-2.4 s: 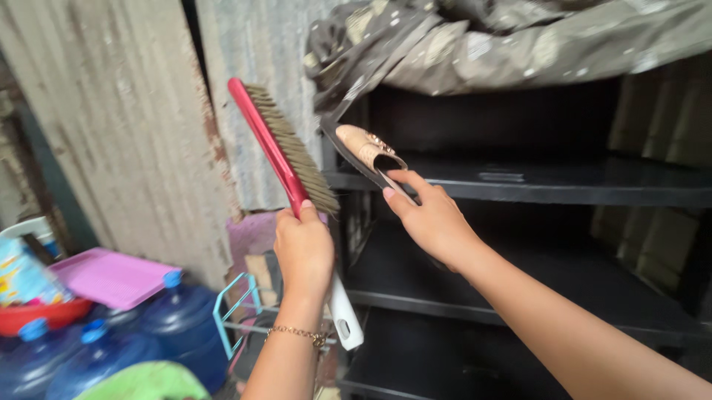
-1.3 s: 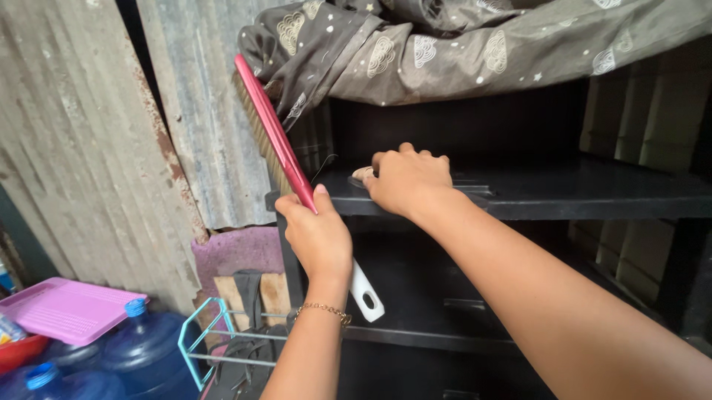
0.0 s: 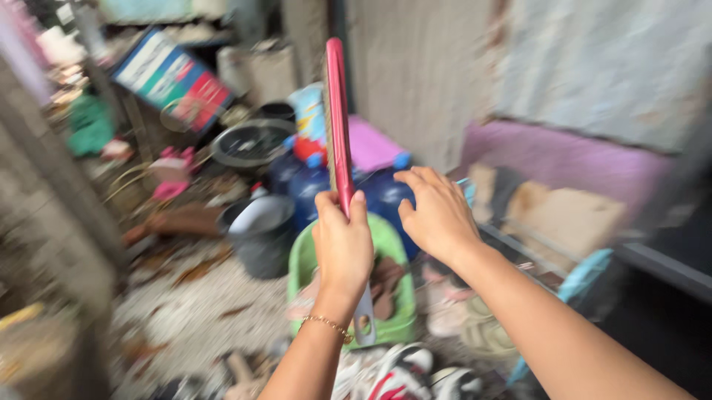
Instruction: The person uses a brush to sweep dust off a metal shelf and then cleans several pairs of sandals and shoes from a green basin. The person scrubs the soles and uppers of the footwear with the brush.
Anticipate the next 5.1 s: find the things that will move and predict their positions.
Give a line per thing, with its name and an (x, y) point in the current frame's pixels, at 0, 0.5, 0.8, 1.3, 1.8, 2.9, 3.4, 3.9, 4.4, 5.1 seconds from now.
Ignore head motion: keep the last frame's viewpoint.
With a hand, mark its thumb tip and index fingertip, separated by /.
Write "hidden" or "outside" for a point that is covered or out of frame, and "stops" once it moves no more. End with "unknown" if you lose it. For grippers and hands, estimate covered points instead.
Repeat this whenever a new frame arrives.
red and white hand brush: (342, 172) (206, 327) (201, 379) outside outside outside outside (198, 388) (193, 387) outside
black slide sandal with beige strap: hidden hidden (222, 385) (218, 396) (225, 397) (289, 360) (280, 369) (267, 371) (266, 349) (266, 354)
left hand: (357, 194)/(344, 201) (215, 344)/(210, 354) (208, 392)/outside outside outside outside outside outside outside outside
right hand: (405, 204)/(400, 176) (277, 338)/(273, 322) (258, 394)/(255, 377) outside/(239, 391) (237, 381)/(242, 378) (280, 347)/(272, 350) (268, 355)/(261, 356) (251, 359)/(238, 367) (269, 312)/(240, 337) (252, 359)/(249, 352)

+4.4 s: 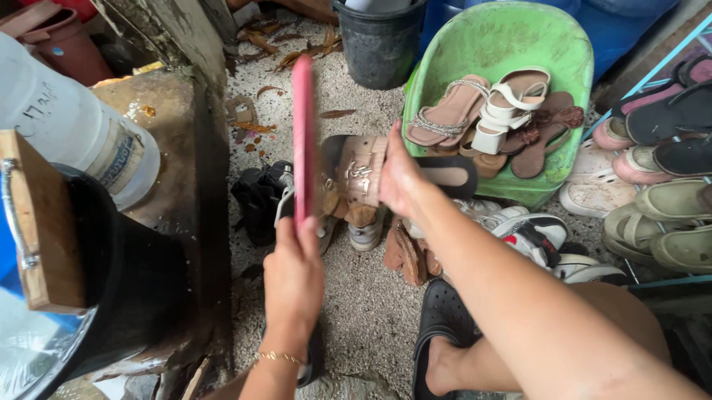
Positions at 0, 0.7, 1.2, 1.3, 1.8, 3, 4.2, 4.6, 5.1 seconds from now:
red and white hand brush: (304, 189) (268, 194) (309, 195) (343, 211) (290, 200) (262, 190) (368, 189) (331, 168) (316, 168)
black slide sandal with beige strap: (395, 172) (389, 176) (365, 224) (364, 214) (365, 209) (368, 213) (360, 161) (390, 187) (384, 186)
left hand: (315, 225)/(312, 239) (277, 224)/(278, 238) (299, 227)/(287, 235) (308, 231)/(298, 237) (286, 223)/(274, 233) (261, 212)/(259, 230) (325, 225)/(325, 248) (298, 212)/(300, 239) (284, 208)/(289, 232)
right hand: (397, 125)/(353, 146) (364, 174)/(358, 164) (377, 226)/(363, 224) (382, 222)/(368, 223) (375, 226)/(376, 223) (383, 200)/(371, 201) (396, 161)/(378, 169) (396, 152)/(378, 159) (392, 163)/(377, 170)

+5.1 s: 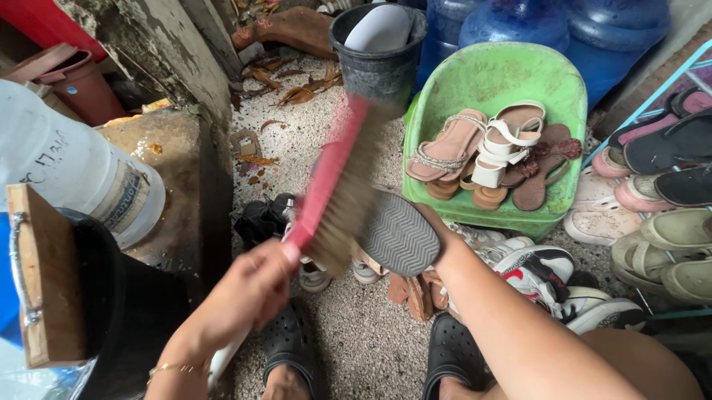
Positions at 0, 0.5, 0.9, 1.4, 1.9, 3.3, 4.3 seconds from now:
red and white hand brush: (320, 211) (347, 225) (293, 224) (302, 223) (289, 221) (311, 210) (332, 225)
black slide sandal with beige strap: (386, 227) (381, 246) (366, 249) (358, 236) (392, 255) (409, 228) (390, 234)
left hand: (289, 252)/(294, 274) (305, 256)/(305, 270) (281, 251)/(267, 260) (295, 252)/(281, 262) (288, 251)/(276, 256) (308, 238)/(298, 245) (325, 258)/(325, 246)
right hand: (394, 201)/(379, 207) (389, 214)/(381, 216) (378, 250)/(377, 252) (381, 260)/(378, 260) (401, 238)/(392, 238) (402, 211)/(408, 212) (397, 219)/(393, 217)

